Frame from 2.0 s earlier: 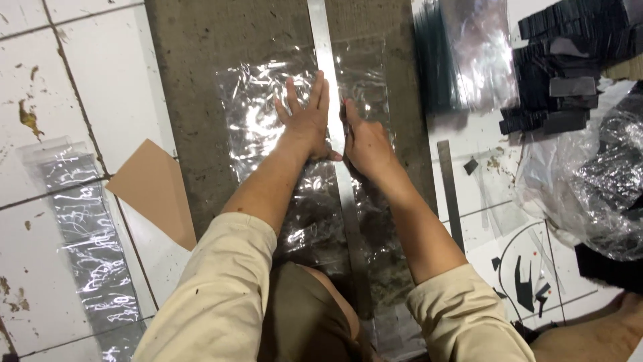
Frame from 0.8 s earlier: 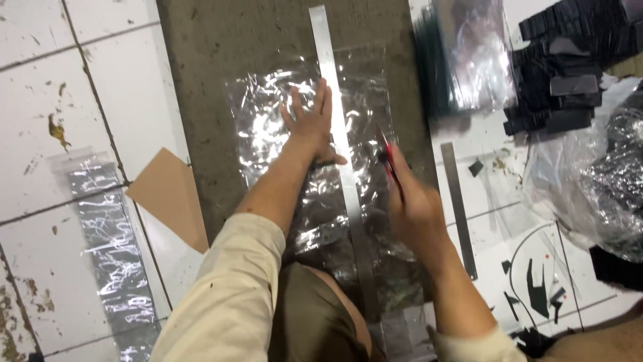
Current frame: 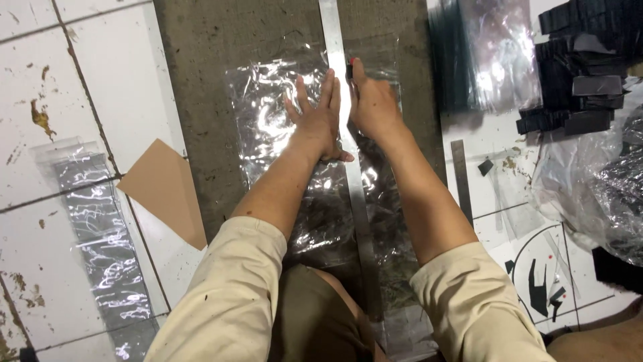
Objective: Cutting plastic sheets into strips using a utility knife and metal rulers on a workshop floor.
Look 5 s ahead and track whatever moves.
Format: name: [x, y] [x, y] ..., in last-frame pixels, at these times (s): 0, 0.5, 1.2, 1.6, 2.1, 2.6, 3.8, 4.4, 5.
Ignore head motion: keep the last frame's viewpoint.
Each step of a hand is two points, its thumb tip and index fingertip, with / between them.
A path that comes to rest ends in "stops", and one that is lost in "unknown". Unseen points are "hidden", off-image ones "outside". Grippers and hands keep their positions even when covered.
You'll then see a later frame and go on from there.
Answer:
red utility knife: [351, 73] [366, 181] [402, 161] [350, 70] [351, 98] [367, 200] [411, 165] [370, 99] [344, 64]
right hand: [349, 90]/[354, 62] [373, 200]/[369, 167] [401, 180]/[398, 139] [353, 88]/[353, 60] [358, 119]/[356, 89] [370, 226]/[370, 186] [399, 178]/[407, 178] [370, 123]/[375, 93] [349, 86]/[350, 66]

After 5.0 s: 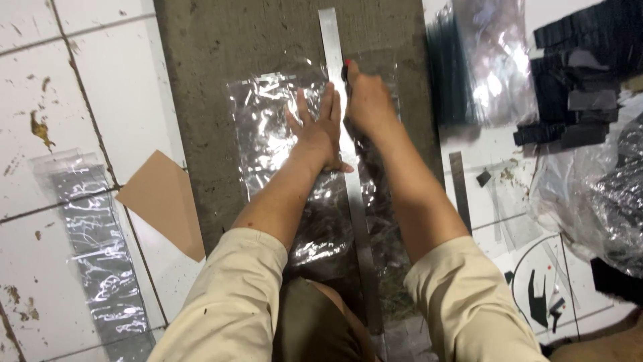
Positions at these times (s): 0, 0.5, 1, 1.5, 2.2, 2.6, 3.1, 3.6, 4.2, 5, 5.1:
red utility knife: [347, 72] [355, 130] [366, 212] [391, 172] [343, 68] [354, 130] [374, 212] [362, 100] [343, 70] [372, 125] [359, 89]
right hand: [352, 94]/[353, 75] [363, 156]/[362, 119] [366, 240]/[370, 202] [392, 193]/[386, 152] [348, 92]/[346, 64] [361, 159]/[360, 119] [397, 254]/[379, 206] [362, 126]/[365, 94] [353, 96]/[350, 61] [372, 155]/[373, 117] [359, 115]/[360, 82]

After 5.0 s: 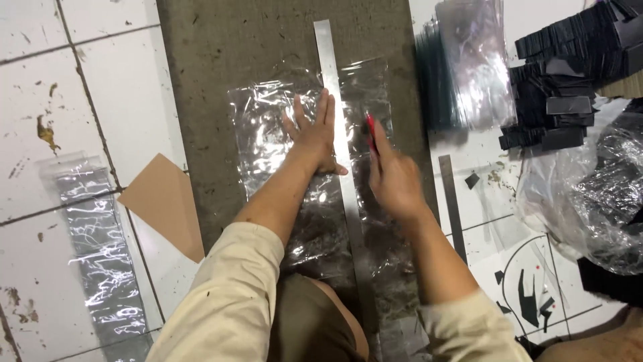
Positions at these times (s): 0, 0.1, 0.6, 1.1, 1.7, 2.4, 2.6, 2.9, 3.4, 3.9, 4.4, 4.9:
red utility knife: [371, 131] [357, 98] [339, 78] [357, 168] [339, 79] [366, 135] [350, 94] [338, 78] [356, 188] [395, 224] [392, 123] [388, 119]
right hand: [371, 159]/[371, 123] [358, 122]/[358, 92] [342, 97]/[344, 72] [371, 194]/[363, 163] [347, 104]/[342, 76] [370, 163]/[368, 126] [354, 116]/[353, 88] [341, 95]/[342, 80] [368, 213]/[365, 173] [408, 220]/[390, 211] [378, 138]/[385, 140] [381, 139]/[389, 132]

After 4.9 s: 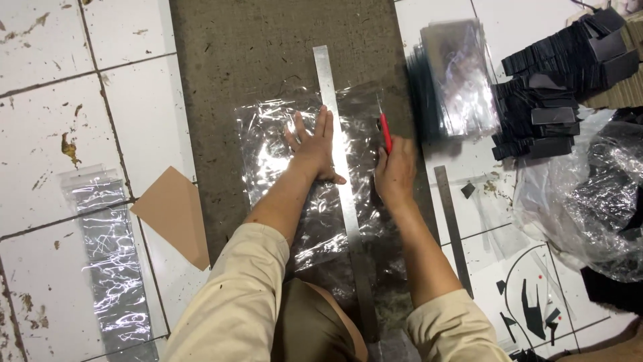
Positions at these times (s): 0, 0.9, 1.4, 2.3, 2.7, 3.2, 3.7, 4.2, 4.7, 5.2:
red utility knife: [385, 132] [336, 118] [328, 105] [361, 240] [371, 298] [417, 256] [433, 235] [513, 352] outside [494, 268]
narrow clear plastic strip: [374, 199] [374, 199] [374, 199] [374, 199] [374, 199] [374, 199] [384, 201] [405, 280] outside [122, 301]
left hand: [345, 184]/[327, 114] [319, 177]/[325, 112] [327, 182]/[323, 113] [337, 179]/[323, 107] [334, 177]/[321, 108] [333, 177]/[321, 106] [333, 172]/[316, 100] [354, 207]/[354, 229] [196, 346]/[136, 275] [142, 281]/[110, 275]
right hand: [379, 151]/[387, 143] [343, 143]/[347, 112] [326, 117]/[339, 104] [369, 261]/[367, 224] [383, 333]/[377, 289] [400, 264]/[404, 260] [399, 240]/[410, 233] [436, 262]/[450, 245] [435, 283]/[442, 261] [471, 258]/[489, 255]

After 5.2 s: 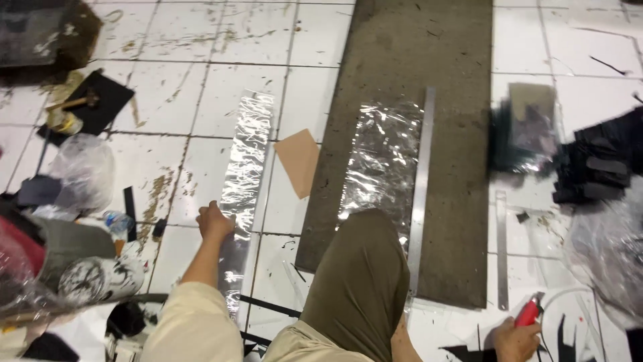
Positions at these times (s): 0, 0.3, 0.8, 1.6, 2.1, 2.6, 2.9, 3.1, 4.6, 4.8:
red utility knife: [528, 312] [512, 299] stops
long metal ruler: [421, 191] [421, 191] [424, 179] [450, 196] [430, 179] [439, 180] stops
short metal ruler: [502, 249] [502, 249] [502, 249] [502, 249] [502, 249] [502, 249] [502, 249] [502, 249] [502, 249] [489, 228]
wide clear plastic sheet: [382, 171] [382, 171] [372, 169] [389, 137] [407, 138] [405, 148] [412, 152] [417, 161] [445, 155] [445, 155]
narrow clear plastic strip: [244, 191] [226, 174] stops
left hand: [232, 218]/[216, 206] [309, 248]/[302, 239] [315, 240]/[309, 238] [333, 191]/[339, 188] [379, 204]/[392, 175] [379, 220]/[383, 170] [384, 229]/[392, 181] [387, 240]/[396, 191] [409, 225]/[413, 175] [409, 227]/[413, 176]
right hand: [510, 320]/[532, 325] [485, 301]/[502, 298] [420, 272]/[431, 261] [440, 286]/[434, 284] [413, 275]/[410, 271] [417, 259]/[418, 265] [432, 248]/[448, 241] [435, 260]/[452, 253] [464, 260]/[473, 255] [467, 252]/[484, 248]

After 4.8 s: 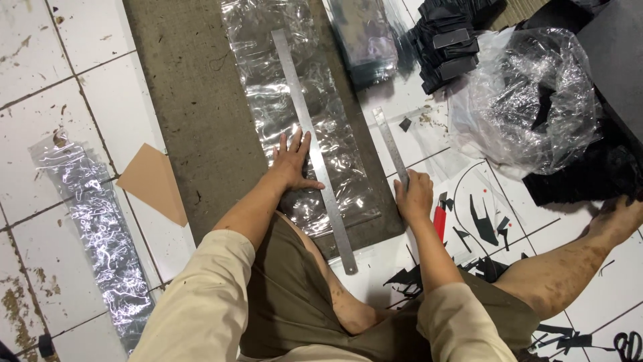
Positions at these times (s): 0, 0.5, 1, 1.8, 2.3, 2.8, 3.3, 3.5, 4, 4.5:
short metal ruler: [396, 159] [401, 158] [404, 195] [400, 190] [398, 191] [398, 191] [398, 191] [397, 192] [401, 193] [389, 116]
left hand: [325, 191]/[308, 134] [325, 191]/[312, 134] [322, 194]/[318, 144] stops
right hand: [394, 182]/[407, 171] [413, 179]/[412, 174] [405, 194]/[419, 197] [399, 197]/[413, 199] [397, 200]/[411, 201] [396, 199]/[410, 200] [398, 200]/[412, 201] [396, 200]/[410, 200] [398, 200]/[411, 201] [392, 122]/[406, 125]

